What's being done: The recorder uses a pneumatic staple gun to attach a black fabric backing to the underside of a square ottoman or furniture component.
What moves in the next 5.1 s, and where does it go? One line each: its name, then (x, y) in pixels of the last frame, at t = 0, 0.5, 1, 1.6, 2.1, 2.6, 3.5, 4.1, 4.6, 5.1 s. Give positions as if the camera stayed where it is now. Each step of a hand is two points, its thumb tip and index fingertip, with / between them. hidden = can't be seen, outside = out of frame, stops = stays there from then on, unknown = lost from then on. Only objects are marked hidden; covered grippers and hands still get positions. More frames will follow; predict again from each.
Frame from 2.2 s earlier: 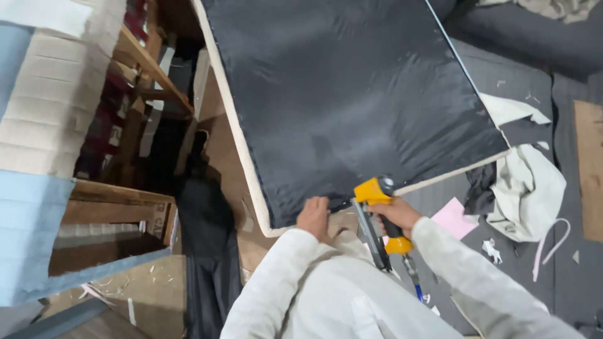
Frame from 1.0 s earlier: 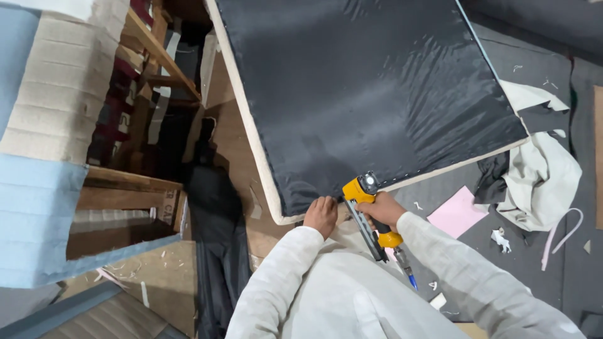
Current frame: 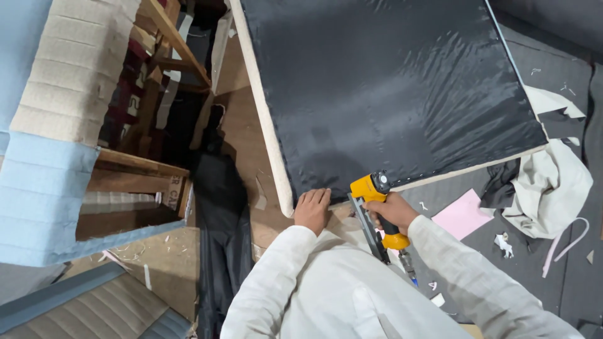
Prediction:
yellow pneumatic staple gun: (378, 211) (375, 214) (371, 211) (412, 213) (482, 271) (578, 244) (595, 223) (590, 209) (586, 207) (582, 201)
left hand: (325, 204)/(328, 189) (330, 203)/(331, 198) (329, 208)/(331, 198) (335, 204)/(335, 198) (418, 182)/(419, 177) (503, 153)/(498, 144) (503, 153)/(500, 139) (515, 145)/(512, 142) (509, 147)/(508, 145) (505, 149)/(505, 145)
right hand: (365, 207)/(365, 208) (362, 210)/(362, 209) (356, 208)/(359, 211) (402, 208)/(404, 210) (474, 260)/(472, 262) (569, 236)/(567, 241) (587, 218)/(586, 221) (581, 207)/(580, 209) (577, 204)/(576, 206) (574, 197)/(571, 202)

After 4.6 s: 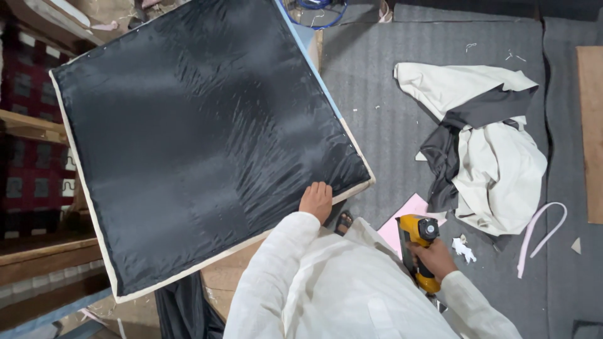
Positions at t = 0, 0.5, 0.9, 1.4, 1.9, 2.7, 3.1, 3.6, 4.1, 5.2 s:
yellow pneumatic staple gun: (418, 248) (408, 244) (390, 216) (357, 192) (357, 192) (354, 195) (355, 193) (375, 185) (376, 221) (359, 220)
left hand: (327, 195)/(326, 193) (327, 197)/(326, 192) (329, 199)/(328, 194) (328, 214)/(327, 195) (328, 210)/(327, 191) (328, 209)/(329, 195) (326, 210)/(328, 194) (327, 206)/(328, 199) (306, 209)/(308, 205) (313, 217)/(312, 204)
right hand: (408, 245)/(410, 247) (398, 241)/(401, 244) (376, 214)/(380, 217) (345, 195)/(347, 195) (344, 194)/(348, 196) (342, 197)/(345, 196) (342, 196)/(346, 196) (364, 185)/(366, 186) (367, 218)/(368, 217) (347, 220)/(350, 222)

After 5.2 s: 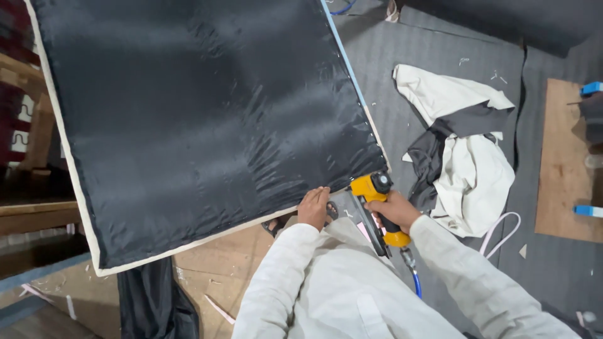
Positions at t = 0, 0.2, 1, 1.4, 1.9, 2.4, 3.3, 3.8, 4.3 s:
yellow pneumatic staple gun: (379, 207) (364, 194) (376, 187) (355, 207) (341, 203) (344, 203) (323, 211) (312, 213) (309, 212)
left hand: (325, 201)/(326, 187) (325, 202)/(326, 188) (310, 197)/(302, 179) (309, 203)/(307, 189) (306, 207)/(308, 196) (301, 205)/(304, 194) (290, 213)/(293, 201) (274, 212)/(278, 204) (276, 211)/(278, 205)
right hand: (367, 206)/(369, 208) (352, 194)/(355, 195) (362, 188)/(364, 187) (343, 206)/(345, 207) (329, 204)/(331, 205) (331, 202)/(333, 203) (310, 210)/(313, 213) (300, 211)/(303, 212) (299, 214)/(304, 219)

